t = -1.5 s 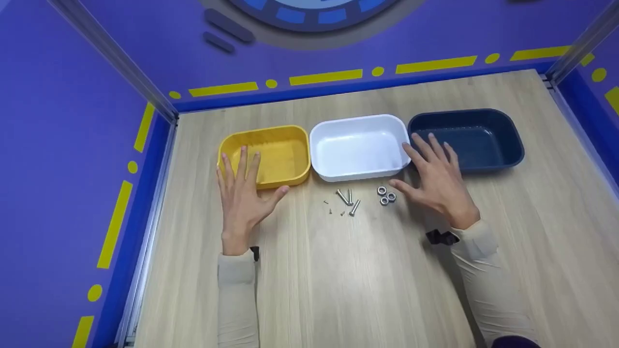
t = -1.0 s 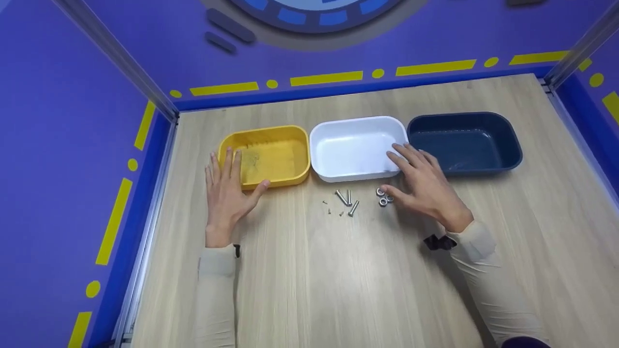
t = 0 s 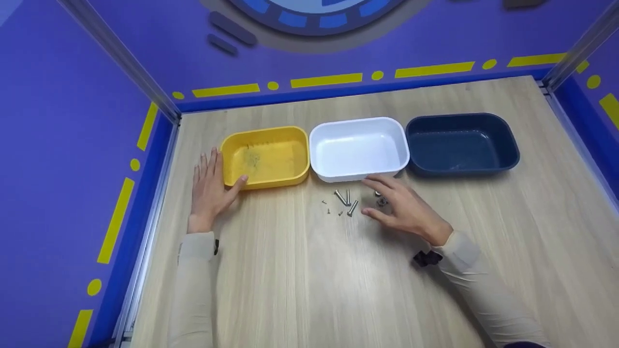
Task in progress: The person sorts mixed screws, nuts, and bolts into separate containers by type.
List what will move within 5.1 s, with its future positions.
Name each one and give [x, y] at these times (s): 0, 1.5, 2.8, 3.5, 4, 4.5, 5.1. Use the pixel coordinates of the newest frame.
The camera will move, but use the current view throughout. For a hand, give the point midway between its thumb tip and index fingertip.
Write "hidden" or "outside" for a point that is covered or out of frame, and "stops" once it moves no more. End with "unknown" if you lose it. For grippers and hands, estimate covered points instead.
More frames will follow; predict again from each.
small metal screw: [340, 214] [340, 213] [335, 213] [322, 193] [313, 178] [301, 165] [286, 153]
right hand: [366, 199] [343, 220] [337, 216] [325, 200] [315, 185] [304, 171] [290, 158]

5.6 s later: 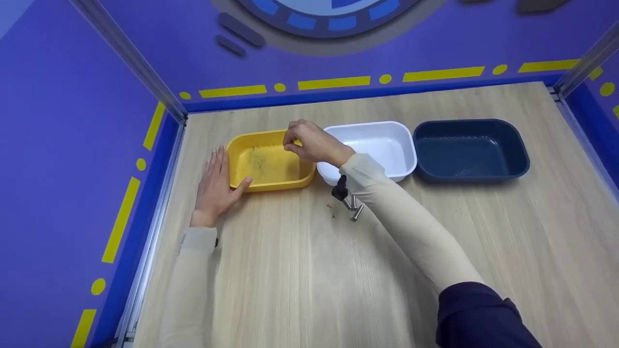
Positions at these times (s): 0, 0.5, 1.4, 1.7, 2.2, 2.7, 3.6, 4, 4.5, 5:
small metal screw: [285, 148] [280, 146] [289, 168] stops
right hand: [288, 152] [283, 150] [285, 146] [288, 149] [293, 159] [299, 175] [321, 203] [326, 210] [332, 218] [334, 220]

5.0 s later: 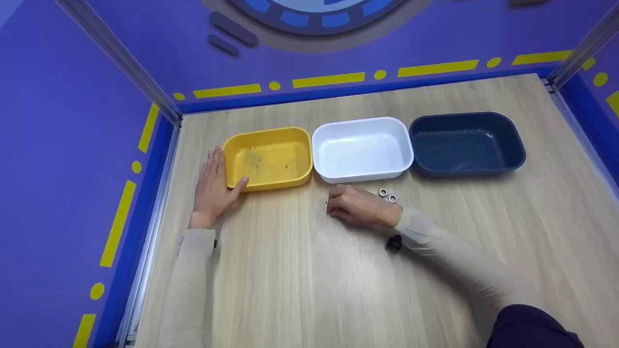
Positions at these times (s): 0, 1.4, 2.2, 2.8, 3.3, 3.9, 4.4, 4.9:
small metal screw: [329, 214] [322, 213] [304, 194] [293, 184] [282, 169] [274, 155] [272, 150] [278, 168]
right hand: [333, 217] [326, 216] [308, 201] [297, 189] [288, 174] [279, 159] [276, 153] [275, 150]

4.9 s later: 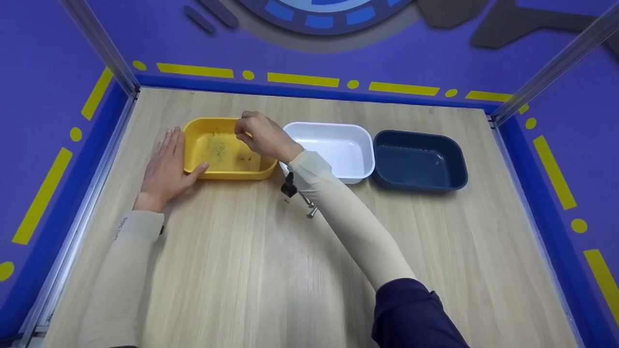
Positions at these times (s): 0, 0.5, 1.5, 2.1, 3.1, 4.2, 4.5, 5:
right hand: [240, 140] [241, 139] [253, 145] [262, 156] [270, 175] [281, 198] [284, 205] [287, 207]

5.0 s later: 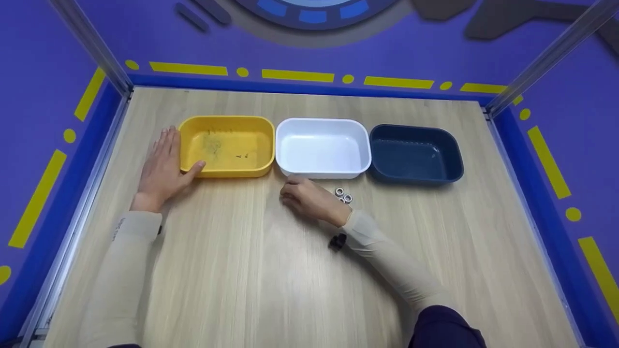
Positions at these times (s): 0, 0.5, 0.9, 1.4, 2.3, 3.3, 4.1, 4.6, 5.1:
small metal screw: [282, 200] [282, 199] [283, 199] [282, 199] [277, 193] [269, 174] [258, 166] [250, 157] [247, 148]
right hand: [285, 203] [287, 202] [286, 203] [286, 202] [283, 200] [270, 180] [261, 168] [253, 162] [251, 153]

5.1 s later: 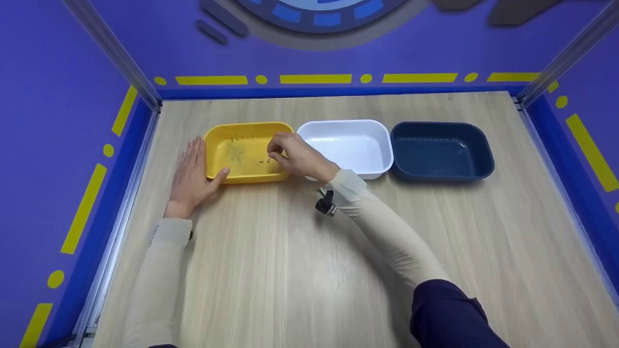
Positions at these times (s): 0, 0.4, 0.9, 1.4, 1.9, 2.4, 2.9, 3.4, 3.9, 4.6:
small metal screw: [269, 154] [264, 148] [259, 144] [266, 158] stops
right hand: [272, 158] [268, 152] [263, 147] [261, 145] [263, 142] [274, 141] [289, 142] [302, 147] [316, 158] [332, 173]

